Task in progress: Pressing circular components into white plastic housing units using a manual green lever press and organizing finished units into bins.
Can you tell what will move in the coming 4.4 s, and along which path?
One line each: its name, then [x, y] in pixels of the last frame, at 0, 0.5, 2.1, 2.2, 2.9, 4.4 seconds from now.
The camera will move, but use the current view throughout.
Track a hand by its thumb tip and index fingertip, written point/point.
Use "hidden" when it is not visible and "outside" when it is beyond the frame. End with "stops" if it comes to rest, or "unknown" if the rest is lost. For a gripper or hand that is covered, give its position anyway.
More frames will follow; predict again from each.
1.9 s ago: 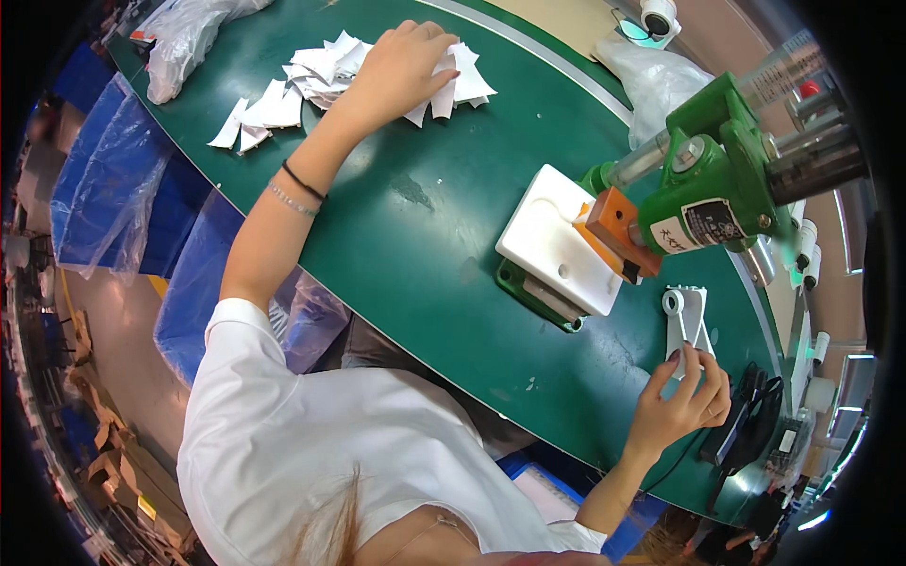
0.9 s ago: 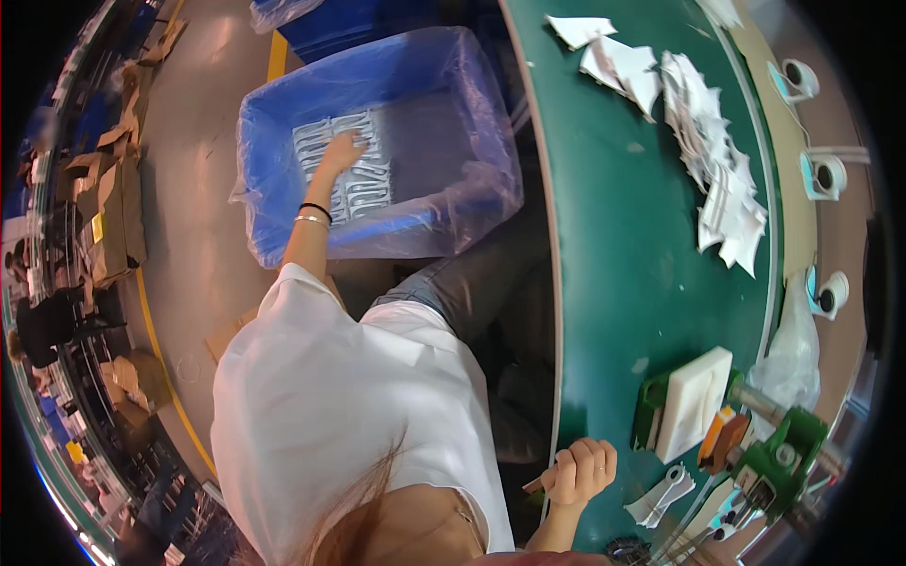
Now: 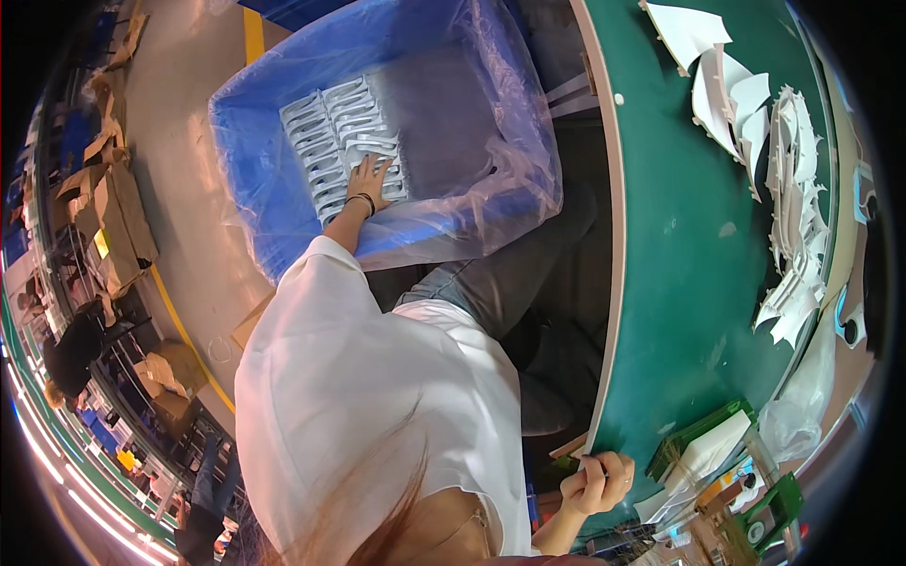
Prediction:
nested stack of white plastic housings: [374, 175] [374, 175] [382, 165] [384, 164] [758, 373] [749, 335]
left hand: [387, 201]/[388, 158] [380, 201]/[390, 163] [391, 193]/[399, 155] [394, 193]/[400, 153] [650, 333]/[771, 289] [807, 252]/[816, 234]
right hand: [593, 462]/[586, 455] [595, 466]/[588, 461] [591, 468]/[590, 465] [591, 466]/[590, 463] [574, 452]/[582, 453] [604, 496]/[614, 496]

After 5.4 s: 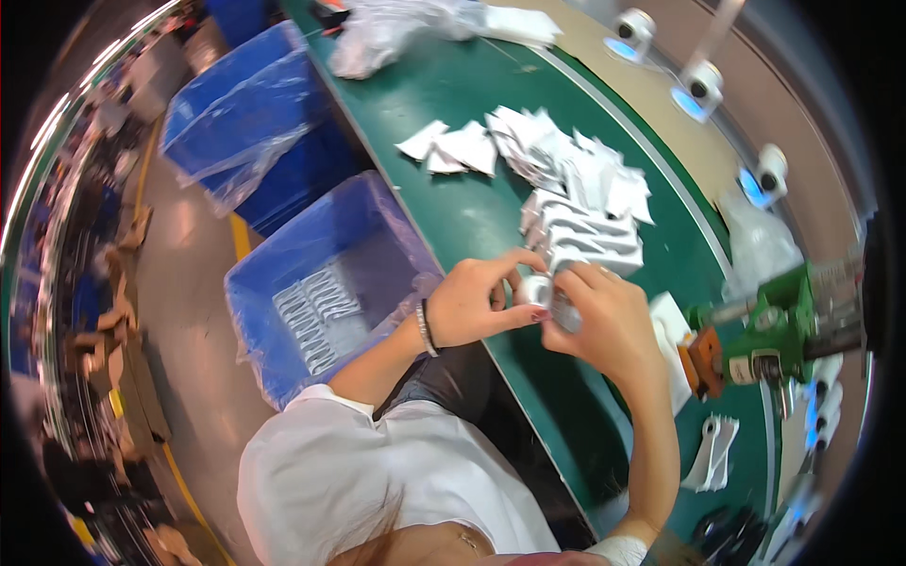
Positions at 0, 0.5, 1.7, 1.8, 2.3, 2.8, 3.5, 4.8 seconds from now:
white plastic housing with ring end: [555, 300] [491, 274] [598, 305] [617, 332] [658, 404] [666, 423] [659, 440] [663, 354]
thin white curved cover plate: hidden [614, 189] [611, 328] [625, 357] [666, 426] [671, 440] [670, 446] [670, 363]
left hand: [534, 306]/[536, 268] [461, 255]/[467, 254] [556, 347]/[574, 288] [577, 373]/[598, 315] [623, 432]/[651, 384] [634, 441]/[661, 404] [645, 450]/[664, 420] [647, 337]/[668, 313]
right hand: [553, 317]/[565, 297] [614, 178]/[626, 162] [644, 328]/[658, 318] [653, 359]/[670, 353] [685, 431]/[702, 433] [686, 444]/[699, 450] [681, 446]/[693, 454] [665, 393]/[701, 356]

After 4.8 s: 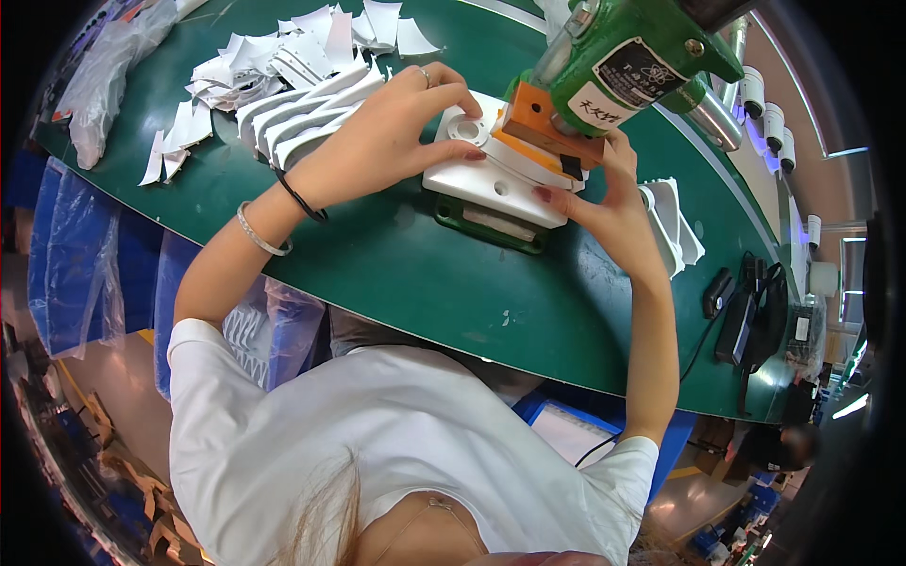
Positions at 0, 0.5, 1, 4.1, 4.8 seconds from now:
white plastic housing with ring end: [512, 156] [522, 154] [534, 167] [640, 228] [640, 228]
white plastic housing with ring end: hidden hidden hidden [329, 146] [190, 190]
thin white curved cover plate: [524, 161] [531, 159] [537, 172] [639, 223] [639, 223]
metal press lever with red knob: [736, 50] [745, 58] [658, 286] hidden hidden
left hand: [465, 151]/[474, 109] [475, 193]/[495, 91] [481, 198]/[491, 97] [95, 504]/[74, 475] [182, 195]/[214, 152]

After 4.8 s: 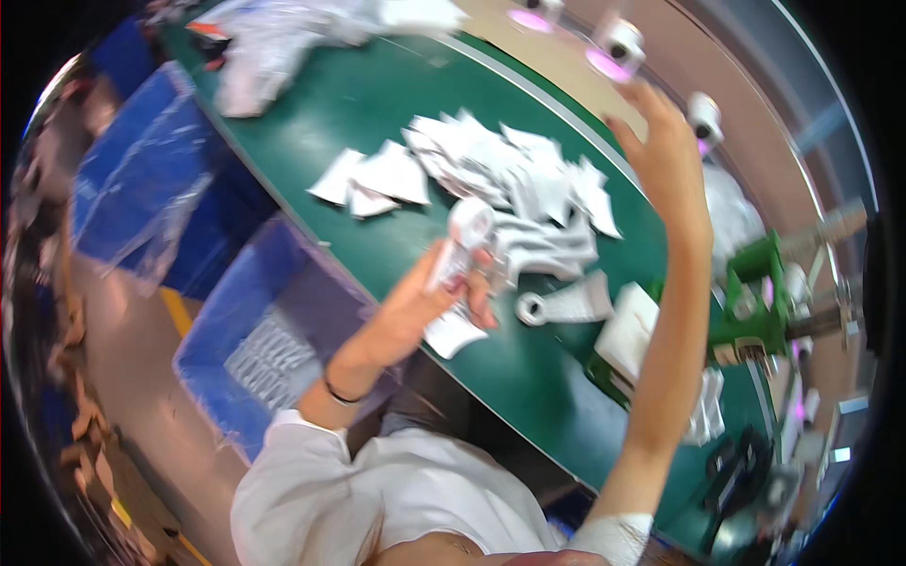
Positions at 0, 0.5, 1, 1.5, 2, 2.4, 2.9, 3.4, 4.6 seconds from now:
white plastic housing with ring end: [457, 276] [416, 322] [439, 351] [593, 398] [641, 410] [636, 421] [643, 431] [652, 344] [650, 350]
thin white curved cover plate: hidden [575, 186] [599, 157] [665, 436] [642, 431] [642, 425] [649, 438] [657, 351] [653, 359]
metal press lever with red knob: hidden hidden hidden hidden hidden [793, 337] [793, 337] [793, 337] [741, 463]
left hand: [459, 282]/[489, 256] [412, 299]/[427, 297] [428, 332]/[422, 323] [570, 399]/[586, 373] [613, 417]/[624, 386] [620, 426]/[627, 405] [639, 419]/[642, 396] [625, 331]/[641, 303] [615, 361]/[647, 302]
right hand: [607, 135]/[613, 95] [589, 166]/[596, 161] [636, 127]/[629, 98] [678, 438]/[696, 430] [650, 437]/[666, 434] [647, 430]/[672, 442] [624, 454]/[676, 420] [651, 374]/[685, 336] [735, 466]/[737, 469]

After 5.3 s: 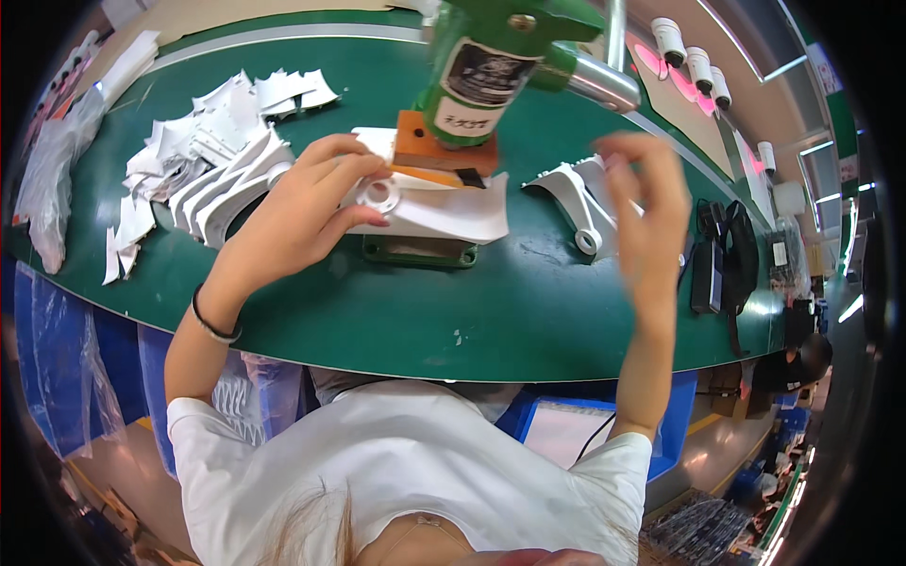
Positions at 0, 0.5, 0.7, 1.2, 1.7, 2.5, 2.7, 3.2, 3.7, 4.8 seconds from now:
white plastic housing with ring end: [436, 205] [498, 280] [586, 219] [573, 221] stops
white plastic housing with ring end: [301, 207] [301, 207] [301, 207] [310, 200] [280, 260] [239, 290] [241, 287] [261, 293] [384, 283] [456, 294]
thin white curved cover plate: [453, 209] [506, 284] [592, 224] [578, 230] stops
thin white curved cover plate: hidden hidden hidden hidden hidden [267, 88] [266, 90] [242, 359] [417, 307] [467, 302]
left hand: [376, 217]/[384, 167] [429, 306]/[459, 273] [336, 246]/[360, 213] [307, 239]/[293, 196] [269, 293]/[249, 270] [227, 325]/[203, 307] [229, 320]/[208, 297] [226, 324]/[218, 295] [324, 305]/[333, 276] [432, 307]/[424, 280]
right hand: [602, 163]/[602, 140] [520, 284]/[530, 273] [588, 224]/[595, 228] [543, 257]/[541, 244] [273, 155]/[262, 137] [270, 97]/[264, 77] [270, 78]/[254, 64] [293, 309]/[259, 300] [489, 327]/[473, 320] [485, 309]/[479, 288]

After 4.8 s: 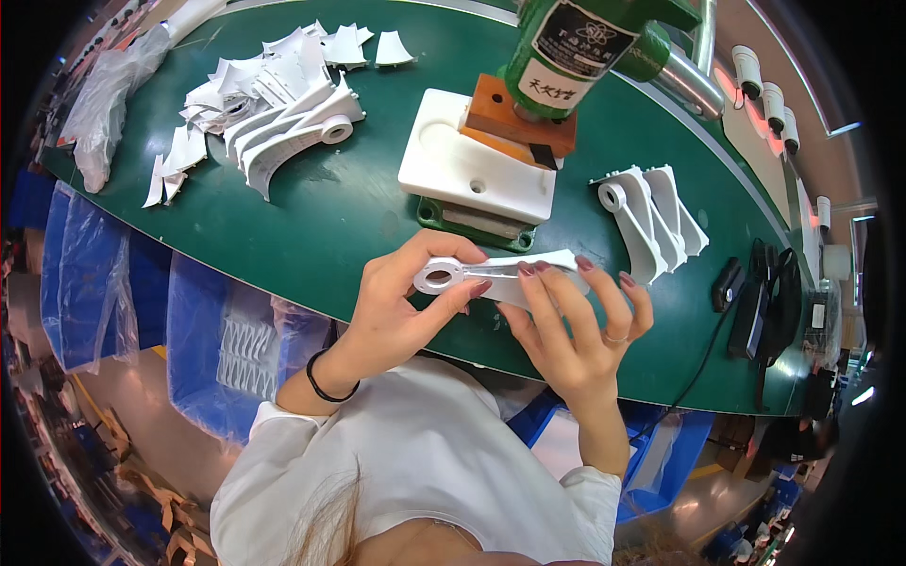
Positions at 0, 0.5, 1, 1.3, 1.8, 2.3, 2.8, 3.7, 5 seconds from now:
white plastic housing with ring end: [503, 277] [503, 282] [509, 266] [499, 176] [499, 158] [483, 155] [491, 150] [446, 166] [617, 203]
thin white curved cover plate: [512, 287] [515, 288] [531, 276] [514, 183] [512, 166] [496, 161] [504, 161] [446, 182] [623, 212]
metal press lever with red knob: [705, 31] [705, 31] [705, 31] [705, 31] [719, 56] [786, 95] [781, 110] [717, 3] hidden
left hand: [475, 284]/[472, 255] [483, 291]/[477, 261] [469, 262]/[454, 217] [448, 176]/[446, 128] [453, 193]/[470, 92] [464, 193]/[477, 95] [443, 152]/[462, 104] [377, 129]/[394, 97] [456, 283]/[501, 280]
right hand: [528, 299]/[528, 275] [521, 300]/[528, 273] [509, 310]/[562, 232] [525, 218]/[569, 149] [695, 110]/[692, 71] unknown

